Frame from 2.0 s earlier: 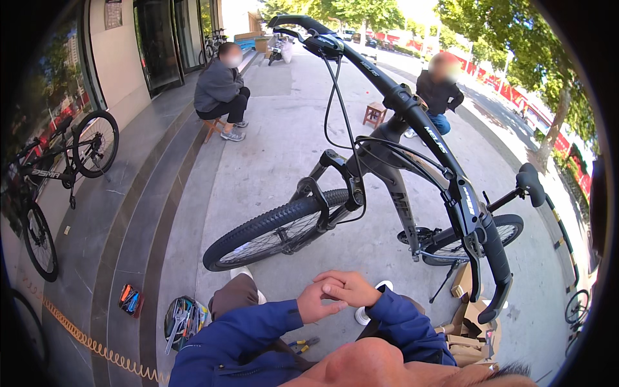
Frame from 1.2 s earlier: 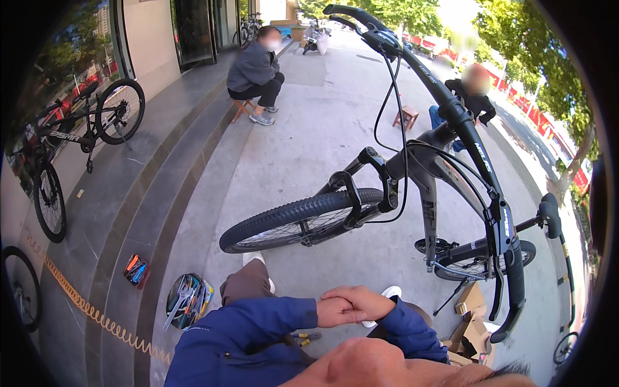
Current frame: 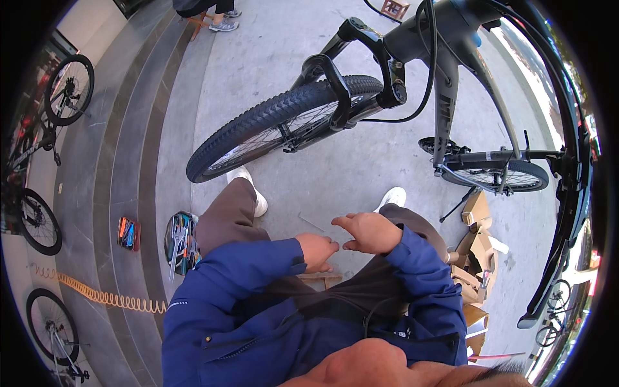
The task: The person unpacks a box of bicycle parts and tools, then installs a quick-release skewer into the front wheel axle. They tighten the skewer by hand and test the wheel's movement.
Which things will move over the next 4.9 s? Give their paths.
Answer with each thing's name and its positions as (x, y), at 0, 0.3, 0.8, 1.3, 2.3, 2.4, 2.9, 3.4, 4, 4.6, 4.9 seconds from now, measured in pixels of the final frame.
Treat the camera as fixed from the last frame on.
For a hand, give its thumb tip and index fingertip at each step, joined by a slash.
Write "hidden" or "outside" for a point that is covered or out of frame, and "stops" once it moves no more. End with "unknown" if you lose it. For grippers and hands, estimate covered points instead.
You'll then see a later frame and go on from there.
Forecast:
left hand: (328, 269)/(331, 250) (328, 269)/(333, 249) (329, 267)/(334, 247) (333, 258)/(335, 238) (81, 371)/(98, 365) unknown
right hand: (347, 248)/(337, 223) (345, 246)/(337, 222) (345, 245)/(337, 222) (343, 241)/(335, 219) (399, 176)/(400, 176) (394, 183)/(394, 183) (389, 189)/(389, 188) (387, 189)/(389, 188) (371, 191)/(374, 185) (370, 197)/(373, 191) (371, 197)/(373, 192)

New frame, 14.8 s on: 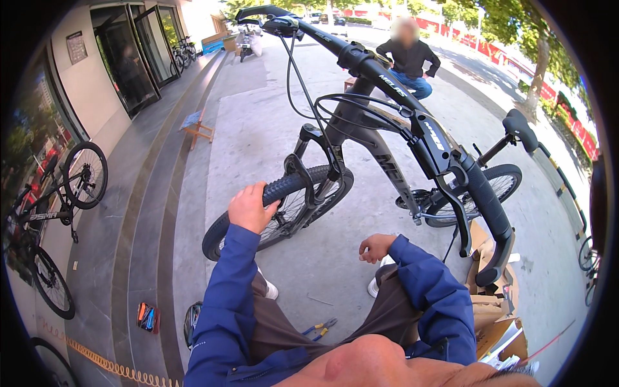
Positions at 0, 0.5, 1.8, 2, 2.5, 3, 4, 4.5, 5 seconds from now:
left hand: (276, 202)/(265, 186) (275, 203)/(265, 185) (278, 203)/(265, 185) (277, 203)/(265, 185) (277, 203)/(265, 184) (277, 203)/(265, 185) (276, 204)/(265, 184) (274, 202)/(262, 183) (210, 147)/(216, 147)

